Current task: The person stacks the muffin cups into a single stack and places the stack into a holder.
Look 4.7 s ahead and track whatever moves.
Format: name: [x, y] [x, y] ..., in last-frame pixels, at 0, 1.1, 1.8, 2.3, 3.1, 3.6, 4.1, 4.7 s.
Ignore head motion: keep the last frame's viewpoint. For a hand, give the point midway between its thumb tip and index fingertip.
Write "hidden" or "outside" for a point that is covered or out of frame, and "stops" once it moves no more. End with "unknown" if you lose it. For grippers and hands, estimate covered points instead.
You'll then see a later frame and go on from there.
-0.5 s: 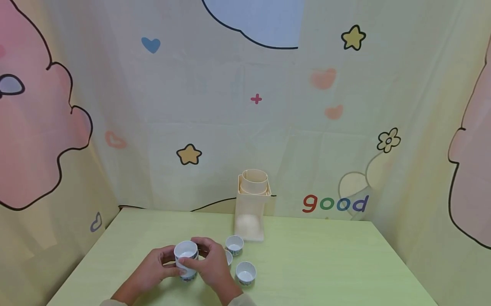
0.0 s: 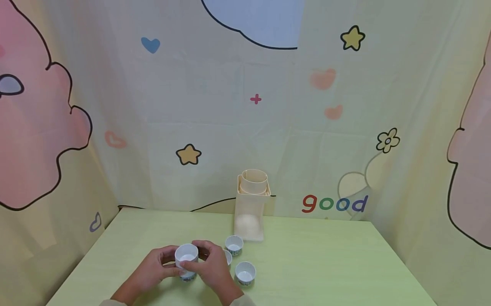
white patterned muffin cup: [245, 274] [245, 274] [245, 274] [245, 273] [245, 273] [245, 272] [244, 272] [237, 267]
right hand: [193, 245] [200, 244] [233, 248] [242, 261] [244, 263] [245, 263] [244, 262] [237, 257]

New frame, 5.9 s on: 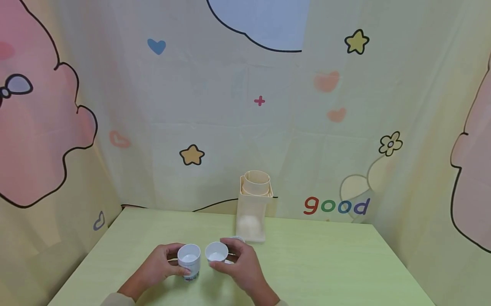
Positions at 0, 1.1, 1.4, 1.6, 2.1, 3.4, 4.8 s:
white patterned muffin cup: [216, 254] [196, 248] [191, 246] [190, 246] [189, 250] stops
right hand: [220, 244] [202, 238] [198, 237] [196, 237] [194, 241] [202, 245] [231, 254]

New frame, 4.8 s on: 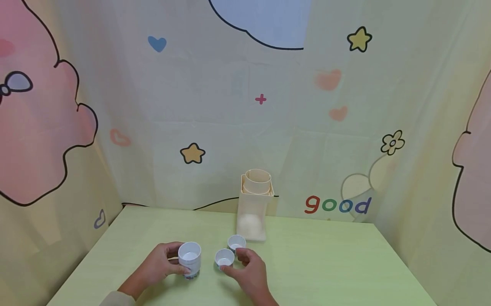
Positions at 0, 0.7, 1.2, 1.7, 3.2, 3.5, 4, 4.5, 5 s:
white patterned muffin cup: [224, 259] [224, 259] [224, 259] [224, 260] [206, 247] [200, 245] [192, 244] [190, 249] [189, 251]
right hand: [232, 253] [228, 253] [227, 253] [227, 254] [211, 239] [205, 236] [198, 235] [197, 240] [196, 243]

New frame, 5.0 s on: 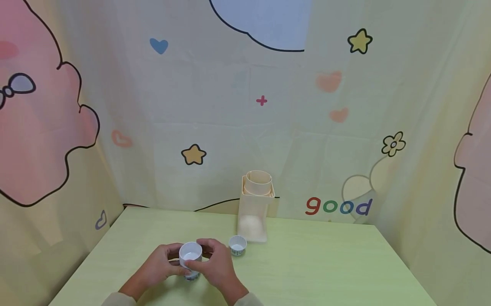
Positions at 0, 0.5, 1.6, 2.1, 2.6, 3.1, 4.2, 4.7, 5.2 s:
right hand: [197, 244] [200, 247] [240, 243] [243, 238] [240, 236] [240, 238] [239, 237] stops

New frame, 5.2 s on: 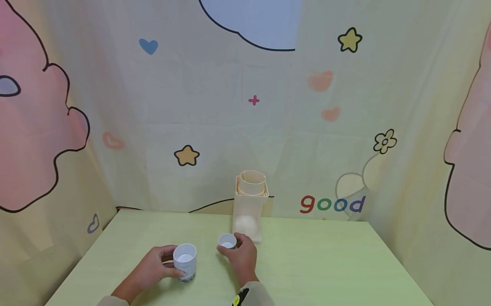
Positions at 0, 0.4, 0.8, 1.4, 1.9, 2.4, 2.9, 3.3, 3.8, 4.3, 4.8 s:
white patterned muffin cup: [228, 244] [227, 244] [225, 245] [212, 244] [198, 245] [185, 246] [184, 249] [185, 251] [184, 253] stops
right hand: [230, 235] [229, 237] [227, 238] [214, 236] [203, 236] [191, 237] [190, 241] [191, 243] [194, 243] stops

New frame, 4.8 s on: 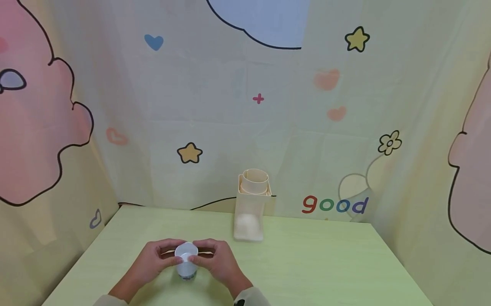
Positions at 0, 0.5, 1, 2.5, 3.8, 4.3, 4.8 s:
stack of white patterned muffin cups: [186, 264] [186, 263] [187, 263] [233, 207] [258, 168] [258, 166] [259, 171]
white patterned muffin cup: [186, 253] [186, 254] [187, 253] [234, 195] [259, 156] [259, 155] [259, 163]
left hand: [192, 244] [191, 245] [191, 246] [235, 192] [258, 156] [259, 155] [259, 163]
right hand: [196, 244] [197, 244] [198, 246] [242, 194] [266, 157] [266, 157] [265, 164]

